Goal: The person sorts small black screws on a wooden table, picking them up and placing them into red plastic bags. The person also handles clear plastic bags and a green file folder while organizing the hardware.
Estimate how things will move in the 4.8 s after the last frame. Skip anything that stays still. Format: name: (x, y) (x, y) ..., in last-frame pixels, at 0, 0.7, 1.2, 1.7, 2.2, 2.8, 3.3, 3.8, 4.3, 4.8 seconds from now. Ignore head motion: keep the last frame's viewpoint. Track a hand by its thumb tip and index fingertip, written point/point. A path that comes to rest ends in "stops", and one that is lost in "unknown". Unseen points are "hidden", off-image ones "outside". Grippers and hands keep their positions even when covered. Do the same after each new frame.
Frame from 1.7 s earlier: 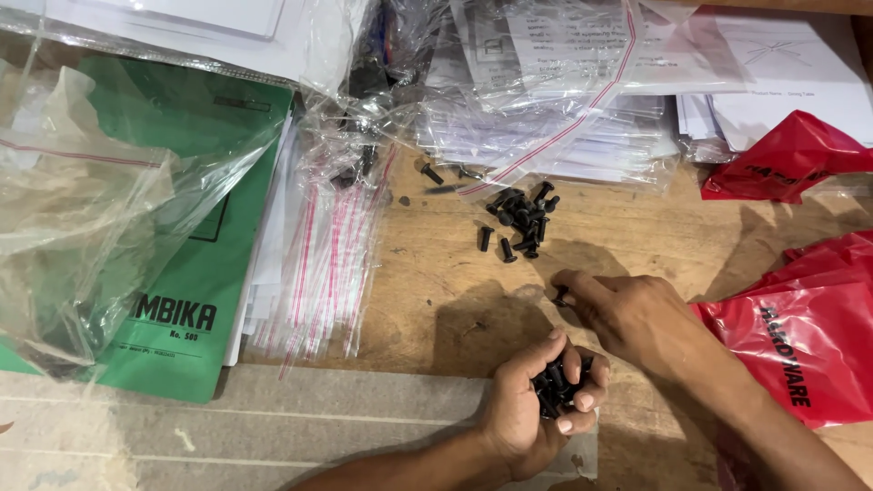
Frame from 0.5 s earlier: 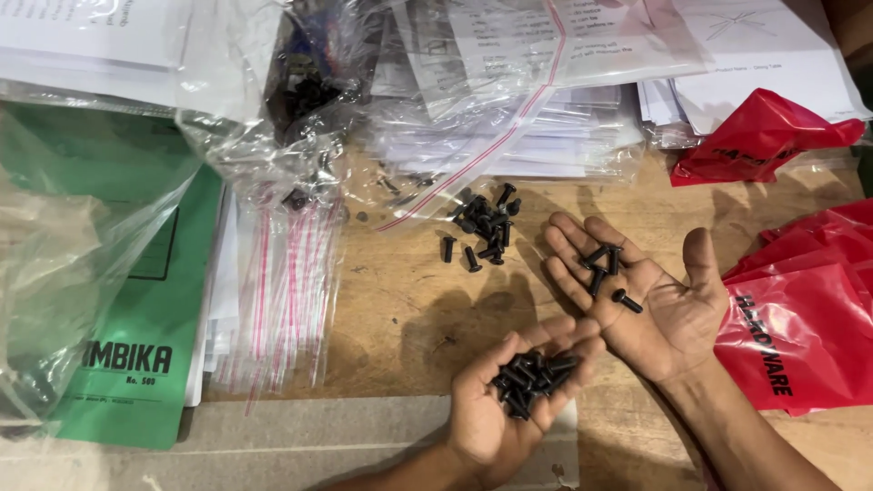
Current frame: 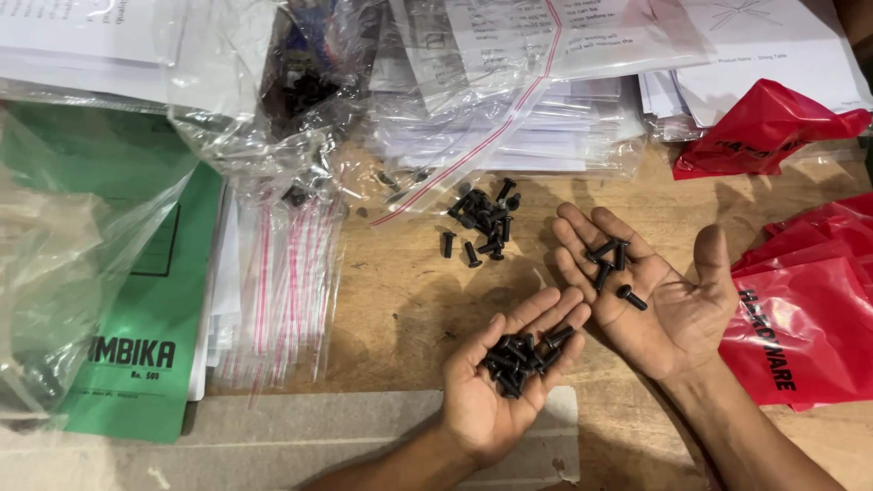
handful of black screws: (521, 360) (534, 326) (545, 331) (546, 335) (563, 349) (735, 390) (767, 401) outside outside outside
few black screws: (614, 269) (645, 275) (669, 285) (675, 286) hidden hidden hidden hidden hidden hidden
red plastic hardware bag: (799, 331) (799, 331) (799, 331) (799, 331) (799, 331) (799, 331) (799, 331) (802, 345) (731, 317) (700, 257)
left hand: (496, 315)/(555, 293) (511, 281)/(566, 253) (515, 286)/(571, 250) (514, 289)/(568, 254) (522, 301)/(573, 278) (758, 350)/(782, 312) outside outside (795, 307)/(812, 287) (771, 312)/(742, 314)
right hand: (723, 223)/(592, 213) (776, 238)/(626, 211) (817, 252)/(649, 216) (809, 254)/(659, 218) (647, 325)/(566, 294) (728, 332)/(680, 289) (801, 367)/(764, 342) outside outside outside/(856, 419)

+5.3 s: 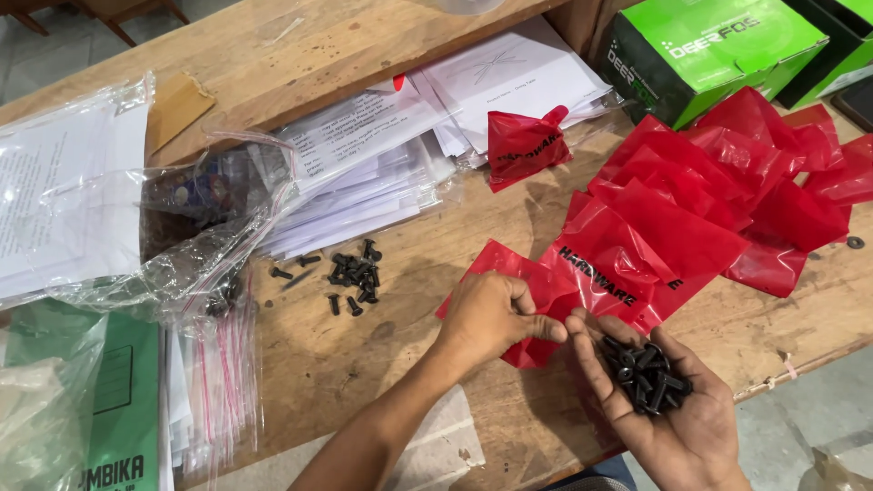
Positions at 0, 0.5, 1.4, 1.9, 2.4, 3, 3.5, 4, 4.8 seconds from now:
handful of black screws: (645, 376) (623, 361) (562, 332) (537, 310) (512, 288) hidden hidden hidden hidden
red plastic hardware bag: (511, 293) (504, 288) (504, 287) (502, 322) (521, 293) (522, 171) (527, 158) (527, 167) (527, 167)
left hand: (559, 332)/(524, 323) (539, 326)/(544, 312) (546, 314)/(539, 312) (491, 277)/(495, 261) (530, 343)/(462, 242) (504, 220)/(475, 177) (516, 176)/(492, 160) (462, 314)/(461, 305) (328, 317)/(324, 301)
right hand: (660, 333)/(604, 323) (638, 322)/(577, 316) (578, 285)/(541, 282) (569, 256)/(508, 261) (521, 250)/(512, 236) (576, 110)/(576, 97) (579, 172)/(580, 148) (512, 297)/(504, 269) (353, 308)/(342, 289)

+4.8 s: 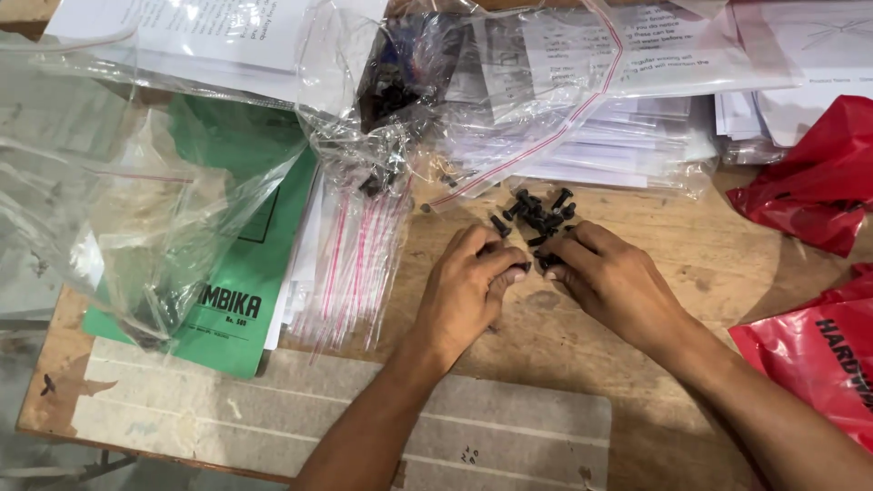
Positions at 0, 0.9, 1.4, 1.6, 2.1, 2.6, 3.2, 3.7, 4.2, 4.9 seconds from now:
handful of black screws: (518, 266) (482, 271) (535, 295) (530, 294) (521, 285) (522, 276) (518, 273) (517, 275) (446, 287) (342, 252)
left hand: (516, 274)/(523, 255) (449, 240)/(491, 250) (485, 253)/(547, 257) (505, 262)/(545, 263) (482, 257)/(532, 243) (473, 247)/(533, 235) (469, 246)/(529, 228) (472, 249)/(525, 237) (420, 233)/(446, 265) (299, 213)/(338, 245)
right hand: (551, 277)/(546, 250) (590, 299)/(557, 279) (577, 277)/(569, 242) (555, 254)/(537, 219) (531, 220)/(518, 203) (562, 224)/(540, 198) (604, 215)/(580, 189) (621, 213)/(597, 184) (582, 240)/(557, 203) (455, 286)/(445, 269)

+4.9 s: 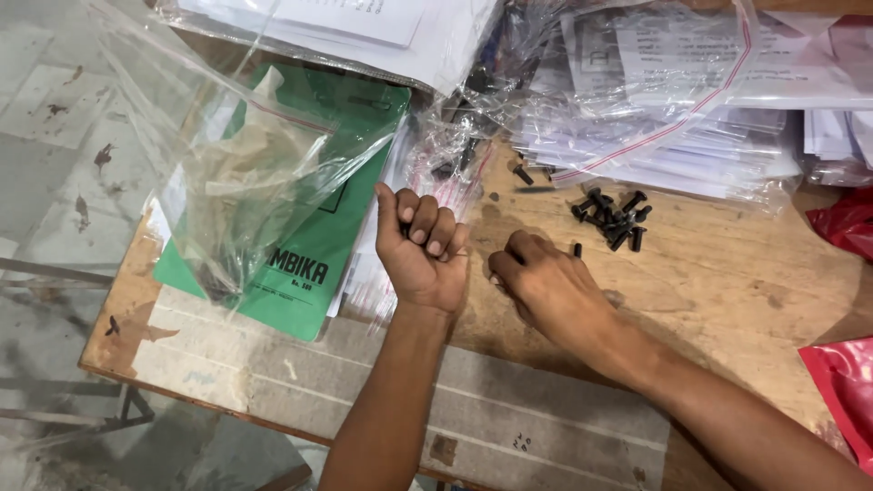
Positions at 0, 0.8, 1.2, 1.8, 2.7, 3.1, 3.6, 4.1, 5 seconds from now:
handful of black screws: (408, 229) (397, 235) (397, 233) (402, 236) (410, 236) (513, 278) (589, 316) (594, 319) (600, 324)
few black screws: hidden hidden hidden hidden (629, 222) (685, 285) (707, 284) stops
left hand: (371, 186)/(405, 221) (354, 188)/(391, 223) (357, 188)/(393, 221) (359, 188)/(396, 224) (371, 189)/(405, 226) (496, 230)/(518, 264) (535, 259)/(619, 258) (535, 256)/(629, 256) (546, 262)/(634, 258)
right hand: (507, 278)/(499, 260) (538, 190)/(557, 176) (509, 183)/(513, 181) (554, 145)/(549, 138) (620, 195)/(610, 208) (761, 255)/(657, 234) (857, 251)/(678, 228) (864, 261)/(682, 225) (860, 259)/(685, 230)

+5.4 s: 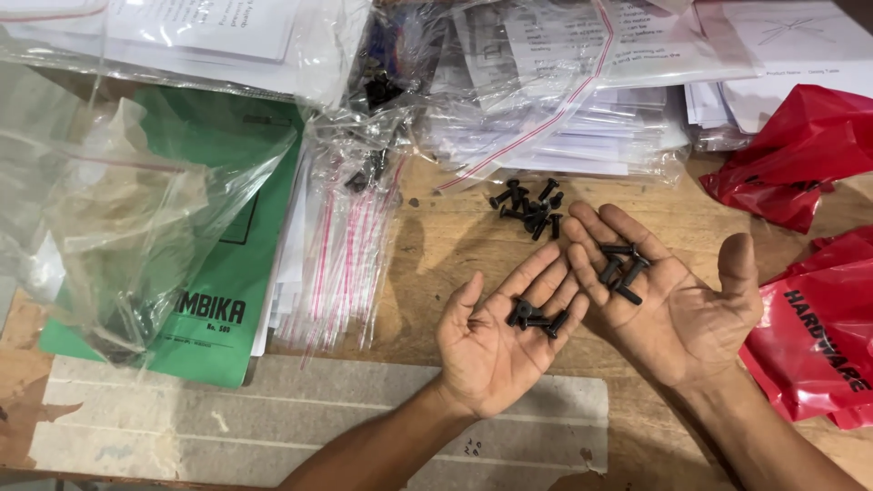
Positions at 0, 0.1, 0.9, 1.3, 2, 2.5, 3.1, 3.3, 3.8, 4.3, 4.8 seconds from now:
handful of black screws: (536, 318) (537, 318) (467, 291) (459, 290) (461, 292) (461, 293) (458, 290) (458, 291) (459, 293) (502, 293) (500, 292)
few black screws: hidden hidden hidden (546, 230) (642, 237) hidden hidden hidden (616, 255) (623, 256) (616, 256)
left hand: (477, 267)/(560, 248) (481, 269)/(559, 247) (449, 252)/(471, 269) (438, 242)/(461, 267) (439, 242)/(462, 271) (440, 243)/(463, 271) (440, 242)/(461, 270) (440, 243)/(460, 270) (443, 246)/(463, 273) (477, 258)/(527, 238) (468, 254)/(526, 230)
right hand: (744, 233)/(597, 211) (741, 234)/(598, 213) (579, 232)/(585, 201) (539, 251)/(544, 211) (643, 245)/(626, 230) (578, 201)/(575, 187) (609, 207)/(589, 217) (545, 249)/(536, 232) (652, 209)/(598, 221) (720, 200)/(590, 197) (712, 200)/(585, 197)

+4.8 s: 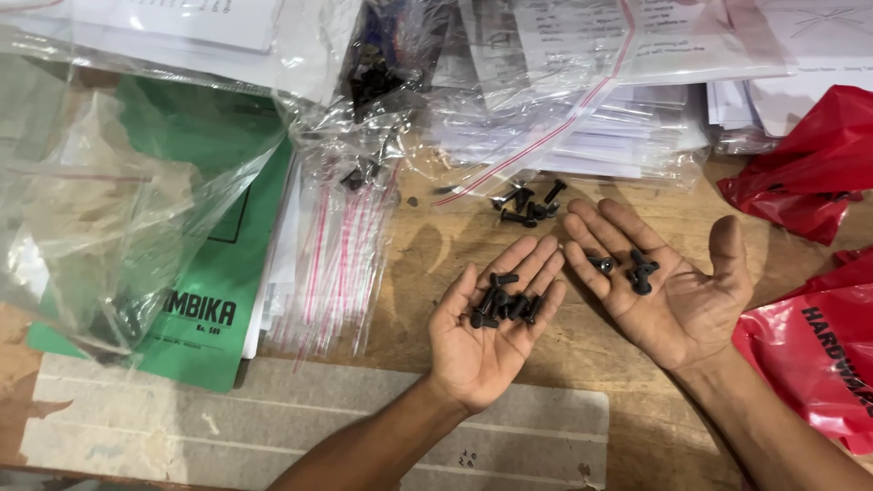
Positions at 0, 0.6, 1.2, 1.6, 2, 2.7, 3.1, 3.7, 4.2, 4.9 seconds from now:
handful of black screws: (503, 303) (508, 307) (522, 312) (521, 317) (498, 310) (461, 300) (465, 300) (459, 300) (457, 299) (464, 300)
few black screws: hidden hidden hidden hidden hidden hidden (511, 198) (540, 177) (571, 155) (594, 194)
left hand: (470, 262)/(533, 237) (486, 270)/(531, 237) (497, 274)/(549, 243) (497, 272)/(542, 257) (467, 268)/(504, 276) (446, 249)/(461, 277) stops
right hand: (740, 216)/(596, 203) (744, 222)/(599, 205) (716, 220)/(592, 208) (586, 260)/(539, 273) (495, 341)/(477, 337) (521, 196)/(530, 178) (505, 207)/(507, 199) (480, 192)/(483, 184) (565, 132)/(560, 135) (620, 163)/(585, 173)

